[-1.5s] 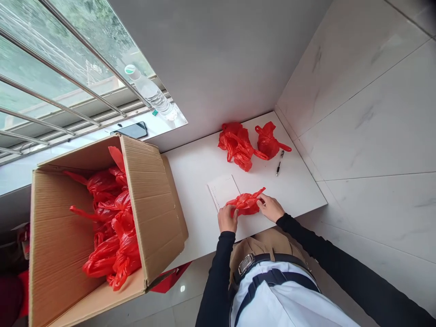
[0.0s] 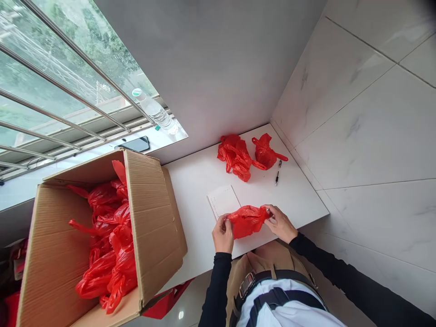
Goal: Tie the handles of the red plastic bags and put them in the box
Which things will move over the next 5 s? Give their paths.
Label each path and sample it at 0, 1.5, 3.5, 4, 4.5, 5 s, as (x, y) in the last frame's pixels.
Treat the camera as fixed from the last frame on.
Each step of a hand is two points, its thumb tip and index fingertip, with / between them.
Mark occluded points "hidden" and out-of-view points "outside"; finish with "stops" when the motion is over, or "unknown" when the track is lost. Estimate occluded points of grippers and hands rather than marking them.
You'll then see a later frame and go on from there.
red plastic bag: (247, 221) (246, 224) (246, 224) (253, 224) (251, 228) (251, 229)
left hand: (229, 219)/(232, 218) (235, 217)/(236, 216) (230, 221)/(230, 219) (239, 224)/(238, 219) (243, 228)/(240, 221) (227, 232)/(227, 235)
right hand: (266, 219)/(262, 209) (242, 215)/(243, 211) unknown

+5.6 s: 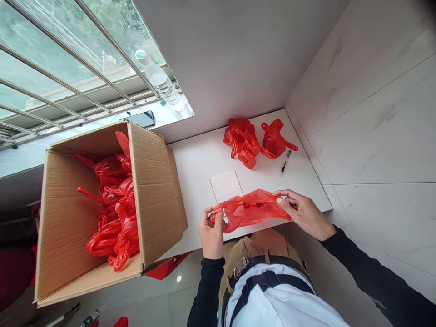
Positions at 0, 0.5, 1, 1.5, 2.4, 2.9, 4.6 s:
red plastic bag: (249, 209) (249, 202) (252, 201) (246, 208) (241, 198) (238, 196) (246, 213)
left hand: (222, 210)/(218, 210) (223, 212)/(219, 199) (220, 205)/(220, 206) (216, 206)/(216, 207) (223, 209)/(220, 200) (218, 205)/(218, 214) (227, 202)/(228, 199)
right hand: (279, 202)/(273, 197) (271, 198)/(270, 186) (291, 175)/(274, 182) (264, 194)/(264, 197) (259, 188)/(260, 183) (264, 192)/(265, 190) (264, 205)/(258, 202)

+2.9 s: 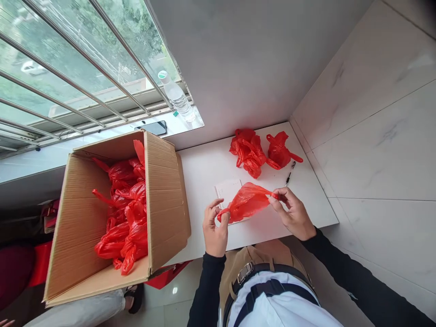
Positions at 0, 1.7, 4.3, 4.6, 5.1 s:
red plastic bag: (247, 203) (253, 219) (244, 216) (248, 220) (247, 249)
left hand: (227, 210)/(227, 219) (236, 207)/(236, 204) (220, 219)/(221, 218) (219, 226)/(220, 227) (264, 268)/(243, 226)
right hand: (272, 200)/(273, 198) (271, 212)/(265, 210) (248, 226)/(237, 217) (280, 223)/(276, 217) unknown

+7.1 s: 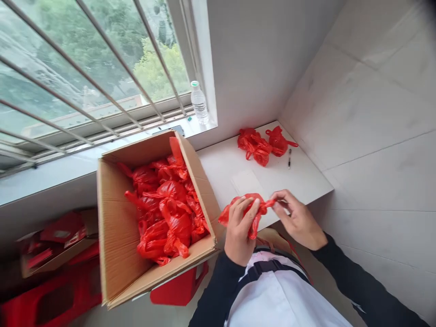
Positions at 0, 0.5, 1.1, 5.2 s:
red plastic bag: (247, 211) (244, 213) (177, 226) hidden
left hand: (257, 219)/(265, 201) (230, 210)/(241, 208) (176, 226)/(177, 219) (222, 232)/(226, 219)
right hand: (275, 204)/(272, 203) (279, 215)/(273, 210) (262, 231)/(259, 221) (253, 144)/(251, 144)

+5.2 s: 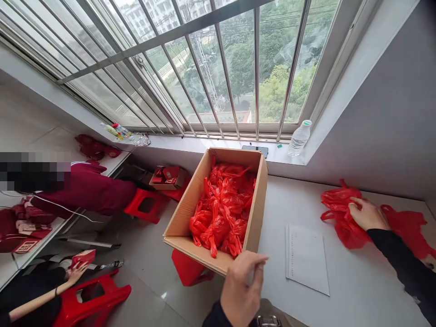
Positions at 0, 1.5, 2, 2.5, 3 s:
red plastic bag: (344, 199) (318, 273) (329, 272) (337, 277) (326, 279)
left hand: (261, 267)/(271, 260) (310, 268)/(316, 262) (309, 260)/(310, 247) (311, 263)/(312, 269) (314, 260)/(308, 255)
right hand: (350, 204)/(345, 200) (325, 275)/(326, 273) (359, 293)/(362, 295) (373, 300)/(370, 286) (331, 285)/(327, 281)

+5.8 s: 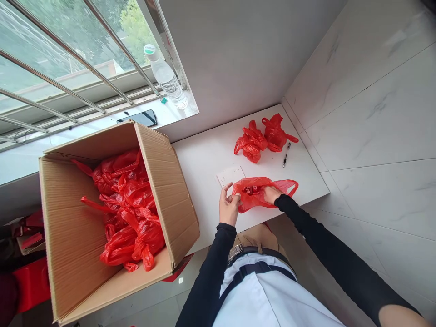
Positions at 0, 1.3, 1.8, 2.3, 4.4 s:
red plastic bag: (259, 193) (222, 254) (208, 276) (188, 306) (77, 222)
left hand: (241, 194)/(234, 185) (213, 258)/(225, 258) unknown

